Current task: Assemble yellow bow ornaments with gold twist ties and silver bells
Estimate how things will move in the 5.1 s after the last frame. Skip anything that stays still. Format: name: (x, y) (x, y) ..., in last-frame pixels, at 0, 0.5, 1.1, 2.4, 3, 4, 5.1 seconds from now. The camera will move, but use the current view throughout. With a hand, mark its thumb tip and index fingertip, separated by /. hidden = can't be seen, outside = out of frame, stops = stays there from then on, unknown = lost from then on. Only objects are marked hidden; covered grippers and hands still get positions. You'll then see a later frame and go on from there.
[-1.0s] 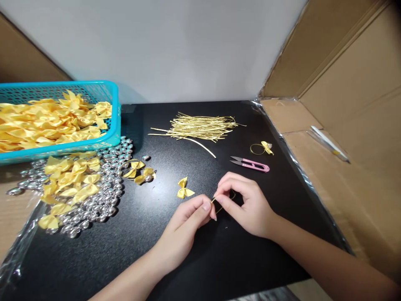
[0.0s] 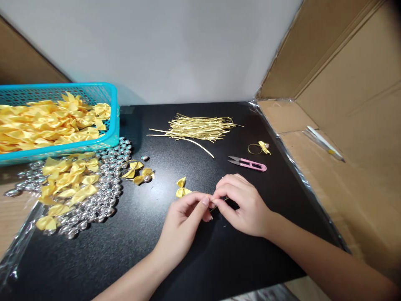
gold twist tie: (212, 205) (212, 200) (211, 201) (207, 200) (204, 203) (211, 201) (211, 201)
left hand: (211, 199)/(216, 208) (214, 203)/(214, 217) (213, 200)/(213, 209) (209, 204)/(195, 214) (212, 205)/(212, 201) (210, 200)/(207, 206) (208, 197)/(206, 203)

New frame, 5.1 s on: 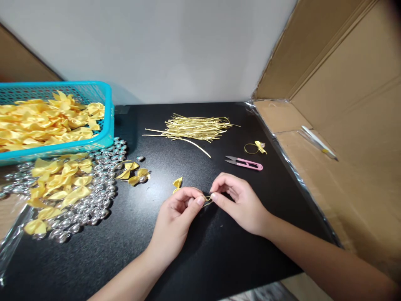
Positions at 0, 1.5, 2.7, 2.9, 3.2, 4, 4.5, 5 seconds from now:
left hand: (205, 197)/(202, 203) (207, 200)/(204, 196) (206, 200)/(200, 194) (207, 199)/(201, 194) (210, 202)/(207, 201) (213, 206)/(214, 214) (213, 206)/(214, 217) (213, 204)/(211, 217)
right hand: (213, 196)/(214, 199) (211, 201)/(217, 206) (215, 194)/(221, 196) (214, 193)/(219, 194) (212, 197)/(218, 199) (215, 215)/(205, 199) (213, 208)/(208, 210) (213, 203)/(214, 208)

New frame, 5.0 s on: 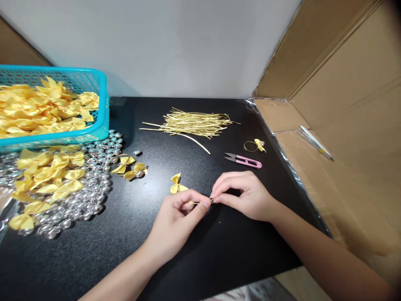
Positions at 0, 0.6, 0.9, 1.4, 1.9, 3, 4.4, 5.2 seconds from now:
gold twist tie: (209, 201) (208, 199) (208, 198) (205, 200) (193, 208) (197, 205) (185, 217) (200, 240)
pink thread snips: (244, 161) (244, 161) (244, 161) (243, 157) (224, 181) (217, 192) (236, 156) (241, 160)
thin metal needle: hidden (213, 192) (216, 187) (214, 190) (212, 191) (208, 197) (214, 204) hidden
left hand: (212, 201)/(209, 214) (209, 198)/(203, 212) (206, 198)/(201, 212) (205, 200)/(202, 211) (197, 191)/(201, 196) (201, 192)/(202, 202) (190, 182)/(194, 185) outside
right hand: (212, 199)/(213, 205) (218, 191)/(220, 198) (236, 163)/(237, 166) (243, 158)/(242, 160) (223, 171)/(220, 186) (212, 182)/(222, 204) (230, 155)/(231, 151) (214, 206)/(206, 200)

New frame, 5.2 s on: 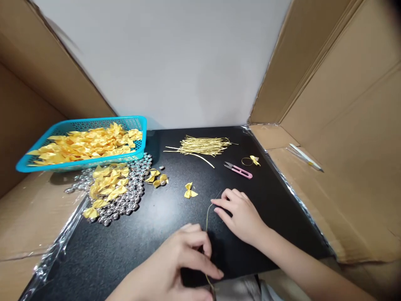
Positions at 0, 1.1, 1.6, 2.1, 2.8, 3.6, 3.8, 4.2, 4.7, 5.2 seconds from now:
gold twist tie: (207, 224) (218, 247) (225, 248) (222, 245) (241, 210) (256, 195) (251, 196) (247, 191) (245, 194) (245, 194)
yellow ribbon bow: (189, 191) (189, 191) (189, 191) (189, 191) (189, 191) (189, 191) (191, 193) (200, 195) (206, 202) (206, 201)
thin metal needle: hidden (227, 204) hidden hidden (212, 209) hidden hidden hidden (217, 179) (212, 188)
left hand: (214, 293)/(221, 278) (191, 188)/(189, 186) (218, 213)/(218, 208) (215, 208)/(214, 210) (201, 206)/(200, 214) (187, 191)/(188, 188) (192, 193)/(189, 192) (202, 192)/(198, 191) (206, 199)/(207, 201) (206, 199)/(206, 204)
right hand: (219, 208)/(213, 204) (235, 204)/(232, 211) (230, 206)/(228, 210) (219, 209)/(218, 204) (245, 205)/(255, 217) (209, 194)/(212, 200) (210, 188)/(212, 195) (217, 186)/(219, 195) (217, 183)/(218, 194) (213, 191)/(214, 199)

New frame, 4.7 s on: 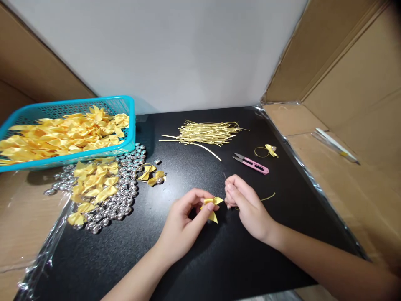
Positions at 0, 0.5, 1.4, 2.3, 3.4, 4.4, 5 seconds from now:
gold twist tie: (264, 199) (264, 200) (270, 197) (266, 199) (265, 201) (266, 201) (242, 210)
yellow ribbon bow: (212, 207) (212, 206) (213, 199) (214, 205) (217, 199) (215, 200) (213, 197)
thin metal needle: (226, 177) (220, 190) (230, 176) (213, 192) (221, 181) (222, 187) (227, 195)
left hand: (213, 204)/(214, 204) (212, 204)/(213, 209) (212, 200)/(203, 187) (216, 205)/(207, 195) (214, 196)/(212, 210) (214, 196)/(214, 214) (211, 195)/(211, 214)
right hand: (226, 183)/(227, 196) (221, 194)/(223, 203) (230, 182)/(231, 192) (222, 194)/(222, 200) (224, 183)/(229, 195) (221, 186)/(227, 197) (233, 188)/(233, 201)

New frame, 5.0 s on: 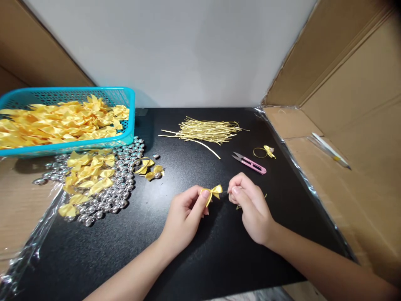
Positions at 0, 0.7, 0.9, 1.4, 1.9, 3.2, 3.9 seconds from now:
gold twist tie: (239, 207) (258, 198) (263, 196) (258, 200) (237, 202) (240, 205) (240, 205)
yellow ribbon bow: (212, 193) (200, 194) (213, 204) (210, 199) (208, 194) (215, 202) (215, 200)
thin metal needle: (226, 191) (214, 188) hidden hidden hidden hidden hidden
left hand: (210, 192)/(208, 210) (198, 190)/(207, 204) (209, 200)/(217, 214) (209, 197)/(211, 217) (206, 192)/(207, 210) (213, 199)/(207, 219) (212, 201)/(210, 215)
right hand: (232, 185)/(231, 198) (219, 191)/(217, 193) (216, 192)/(216, 196) (211, 202)/(217, 210) (230, 192)/(241, 207) (229, 206)/(242, 220) (226, 206)/(236, 221)

